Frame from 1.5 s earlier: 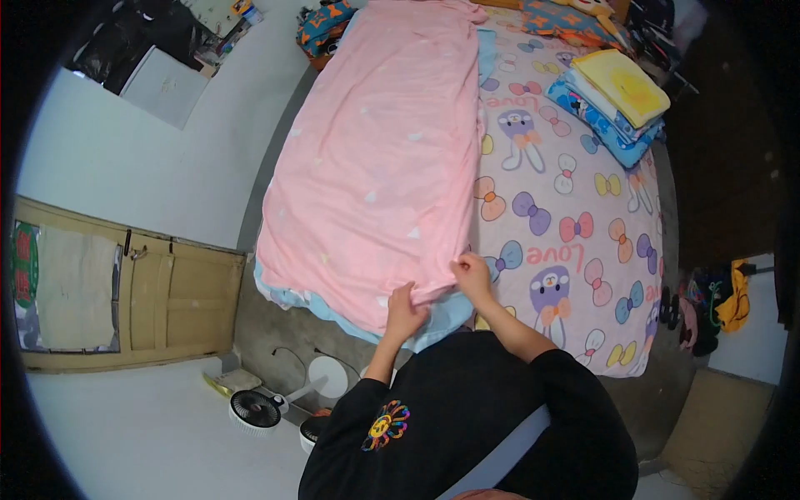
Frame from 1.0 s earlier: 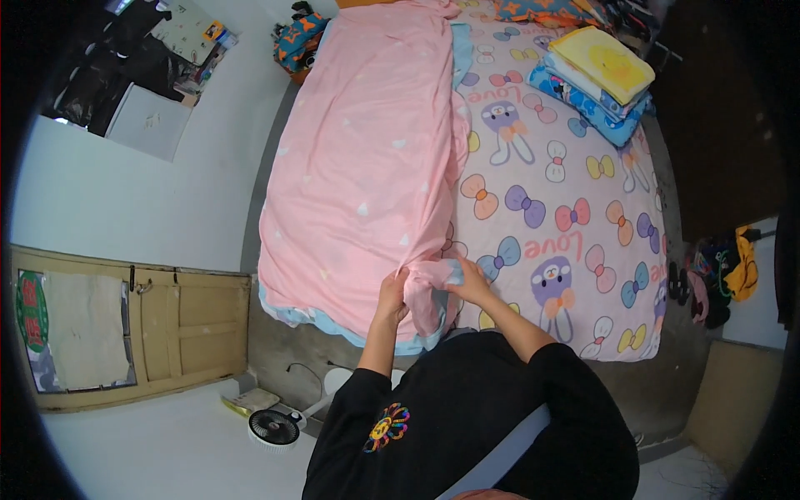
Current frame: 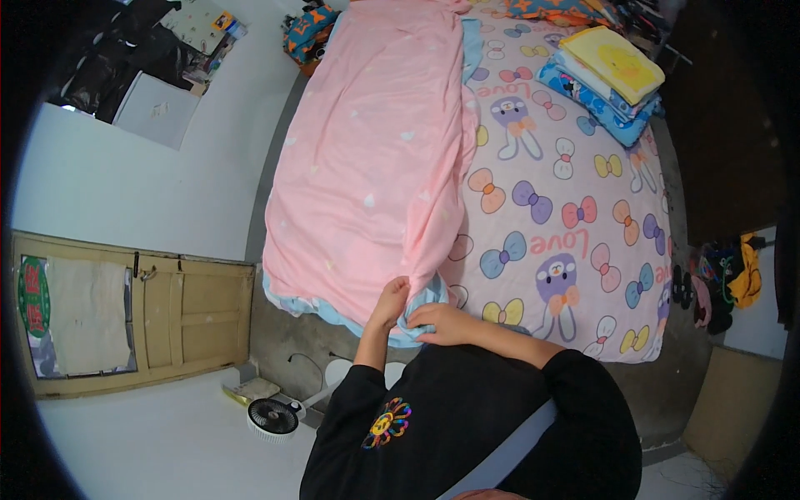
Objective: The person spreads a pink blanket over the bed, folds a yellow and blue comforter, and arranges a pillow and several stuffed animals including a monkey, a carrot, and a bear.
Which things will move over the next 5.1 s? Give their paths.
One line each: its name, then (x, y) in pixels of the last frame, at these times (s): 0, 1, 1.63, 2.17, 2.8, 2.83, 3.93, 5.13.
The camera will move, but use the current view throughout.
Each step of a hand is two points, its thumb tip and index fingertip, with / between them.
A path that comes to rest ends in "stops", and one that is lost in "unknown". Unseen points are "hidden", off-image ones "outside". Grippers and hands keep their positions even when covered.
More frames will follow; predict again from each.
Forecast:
pink blanket with light blue border: (379, 145) (381, 146) (375, 151) (375, 150) (384, 147) (385, 147) (423, 197) (497, 201)
left hand: (416, 286)/(420, 285) (441, 298)/(436, 295) (433, 310)/(431, 299) (439, 290)/(436, 291) (474, 334)/(471, 309) (474, 334)/(472, 311) (554, 359)/(557, 346) (657, 350)/(653, 334)
right hand: (422, 335)/(412, 327) (433, 341)/(430, 337) (447, 279)/(445, 290) (426, 337)/(432, 335) (499, 264)/(495, 258) (506, 266)/(502, 260) (599, 281)/(596, 277) (680, 256)/(678, 250)

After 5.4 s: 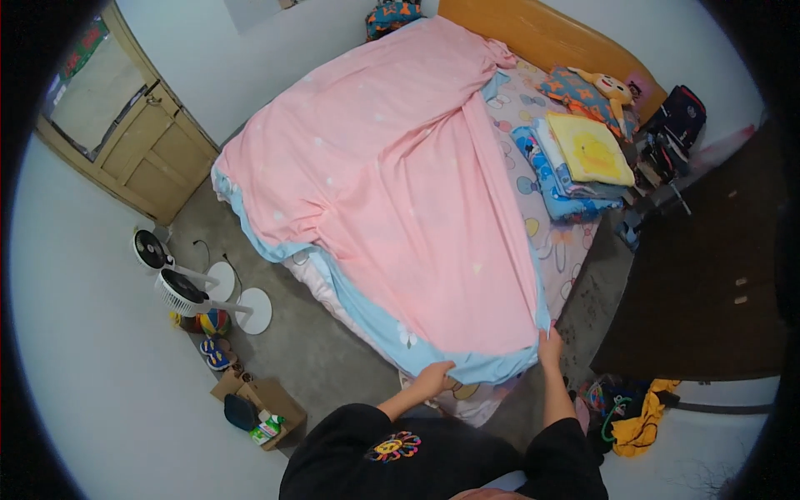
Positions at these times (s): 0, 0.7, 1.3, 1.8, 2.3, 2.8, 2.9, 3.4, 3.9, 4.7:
pink blanket with light blue border: (378, 160) (405, 176) (432, 192) (434, 201) (425, 196) (429, 207) (432, 208) (427, 203) (430, 204) (454, 209)
left hand: (447, 375)/(455, 364) (470, 395)/(471, 384) (489, 409)/(488, 407) (481, 413)/(477, 408) (465, 409)/(464, 398) (472, 424)/(472, 412) (466, 429)/(465, 417) (454, 436)/(452, 428) (472, 422)/(467, 416) (521, 407)/(521, 398)
right hand: (543, 329)/(545, 324) (555, 324)/(558, 323) (568, 351)/(570, 348) (570, 350)/(565, 355) (565, 371)/(564, 378) (565, 375)/(565, 382) (562, 380)/(562, 387) (556, 400)/(561, 405) (536, 413)/(542, 411) (548, 352)/(541, 330)

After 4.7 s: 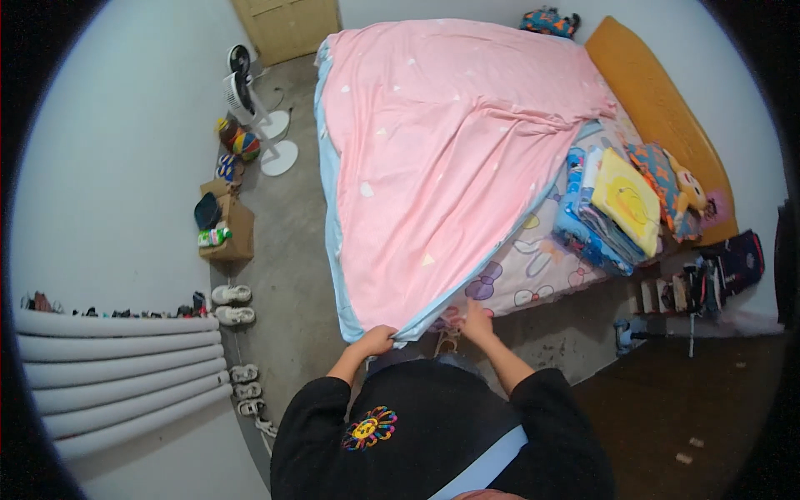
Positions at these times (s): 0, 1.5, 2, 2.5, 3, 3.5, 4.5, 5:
pink blanket with light blue border: (450, 121) (440, 152) (439, 150) (443, 147) (439, 150) (433, 142) (428, 149) (429, 154)
left hand: (392, 341)/(400, 336) (427, 297)/(416, 285) (374, 308)/(370, 310) (412, 266)/(399, 248) unknown
right hand: (459, 323)/(468, 297) (524, 328)/(520, 329) (522, 304)/(521, 304) (526, 322)/(525, 320) (449, 250)/(448, 229) (421, 218)/(429, 198) (418, 224)/(428, 203) (446, 238)/(447, 217)

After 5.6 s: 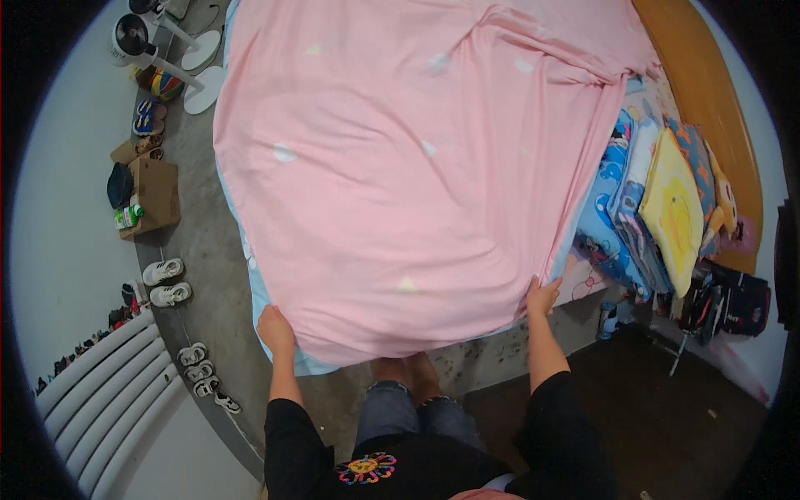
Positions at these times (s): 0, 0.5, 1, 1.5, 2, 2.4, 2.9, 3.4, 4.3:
pink blanket with light blue border: (412, 94) (415, 91) (410, 100) (391, 105) (389, 110) (400, 107) (399, 102) (400, 102) (416, 98)
left hand: (276, 306)/(274, 313) (260, 312)/(259, 319) (250, 316)/(251, 321) (288, 333)/(269, 333) (309, 351)/(305, 353) (301, 351)/(301, 355) (287, 323)/(268, 313) (383, 291)/(364, 262) (417, 302)/(411, 272)
right hand: (538, 278)/(562, 276) (533, 305)/(538, 306) (517, 322)/(523, 329) (442, 317)/(448, 284) (389, 334)/(381, 315) (379, 338)/(377, 334) (380, 295)/(376, 281) (379, 198)/(394, 161) (454, 260)/(476, 230)

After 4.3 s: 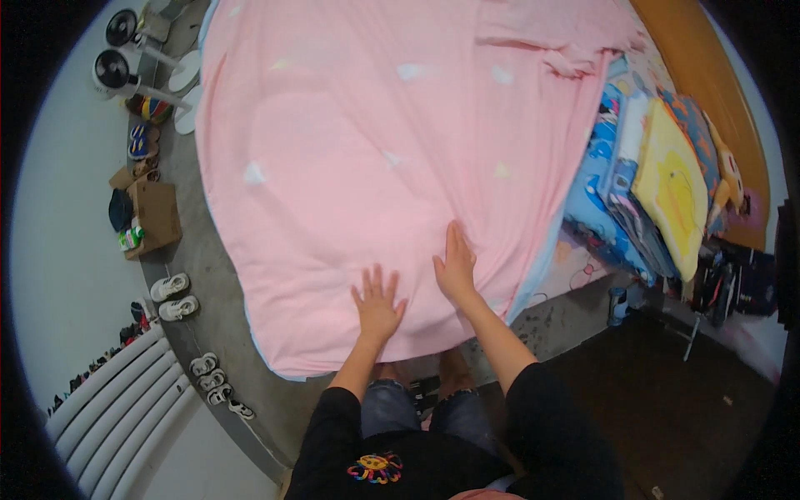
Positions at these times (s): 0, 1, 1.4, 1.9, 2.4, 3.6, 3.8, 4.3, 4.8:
pink blanket with light blue border: (381, 97) (418, 29) stops
stack of folded yellow and blue blankets: (654, 187) (654, 187) (654, 187) (660, 191) (645, 189) (643, 180) (630, 178) (633, 171) (626, 177)
left hand: (404, 303)/(394, 273) (544, 316)/(552, 283) (593, 270)/(604, 230) (640, 201)/(632, 163) (640, 182)/(621, 166) (677, 218)/(679, 205) (677, 217)/(679, 206) (667, 202)/(672, 193) (669, 152)/(670, 127)
right hand: (437, 257)/(456, 225) (581, 336)/(597, 314) (631, 290)/(653, 275) (672, 223)/(683, 230) (668, 208)/(669, 206) (656, 221)/(640, 216) (629, 213)/(622, 218) (640, 211)/(636, 209) (642, 217)/(635, 220)

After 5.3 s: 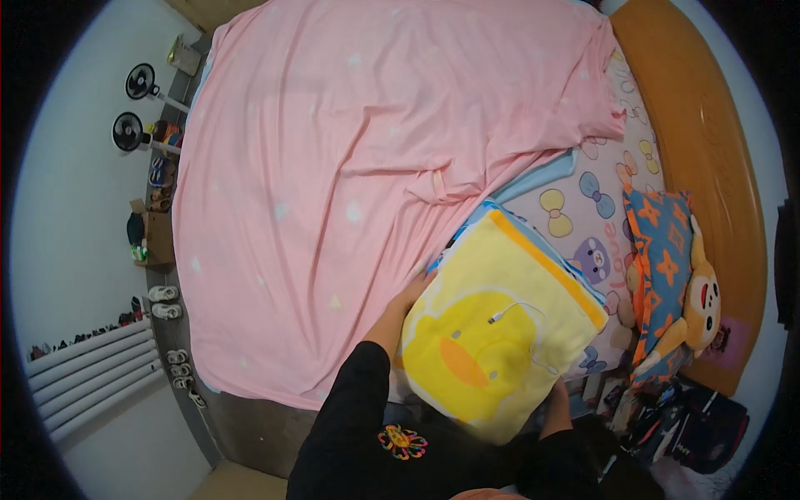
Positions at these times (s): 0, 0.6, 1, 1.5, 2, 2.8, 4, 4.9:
pink blanket with light blue border: (356, 144) (356, 144) (356, 144) (356, 144) (356, 144) (356, 144) (330, 152) (363, 172)
stack of folded yellow and blue blankets: (498, 325) (505, 331) (482, 360) (235, 327) (214, 328) (199, 326) stops
left hand: (432, 269)/(430, 272) (445, 280)/(430, 288) (388, 307)/(388, 307) (169, 326)/(180, 321) (166, 330)/(172, 323) (210, 334)/(186, 322) (376, 374)/(374, 369) (399, 423)/(400, 420)
right hand: (544, 348)/(542, 349) (546, 349)/(541, 345) (486, 365)/(479, 352) (267, 339)/(269, 329) (255, 323)/(268, 322) (321, 355)/(333, 347) (400, 357)/(390, 346) (453, 413)/(453, 411)

